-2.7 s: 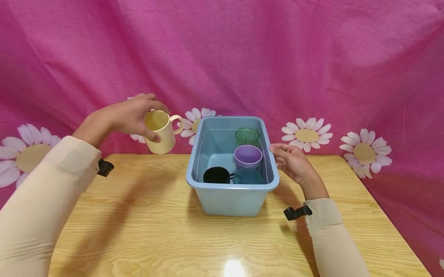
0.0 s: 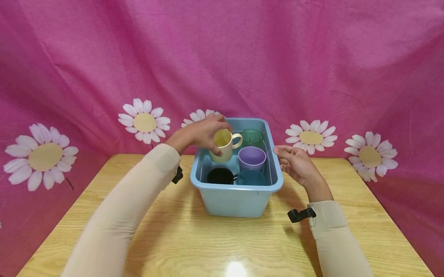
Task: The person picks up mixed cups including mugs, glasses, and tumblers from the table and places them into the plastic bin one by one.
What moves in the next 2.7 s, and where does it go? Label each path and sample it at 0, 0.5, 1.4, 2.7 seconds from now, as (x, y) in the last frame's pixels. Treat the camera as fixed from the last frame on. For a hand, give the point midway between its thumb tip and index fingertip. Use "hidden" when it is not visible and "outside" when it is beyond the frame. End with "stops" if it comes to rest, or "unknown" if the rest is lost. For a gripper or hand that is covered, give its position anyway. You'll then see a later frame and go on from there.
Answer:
yellow mug: (222, 145) (223, 151) (224, 155) (225, 161)
left hand: (230, 143) (231, 149) (232, 156) (230, 161)

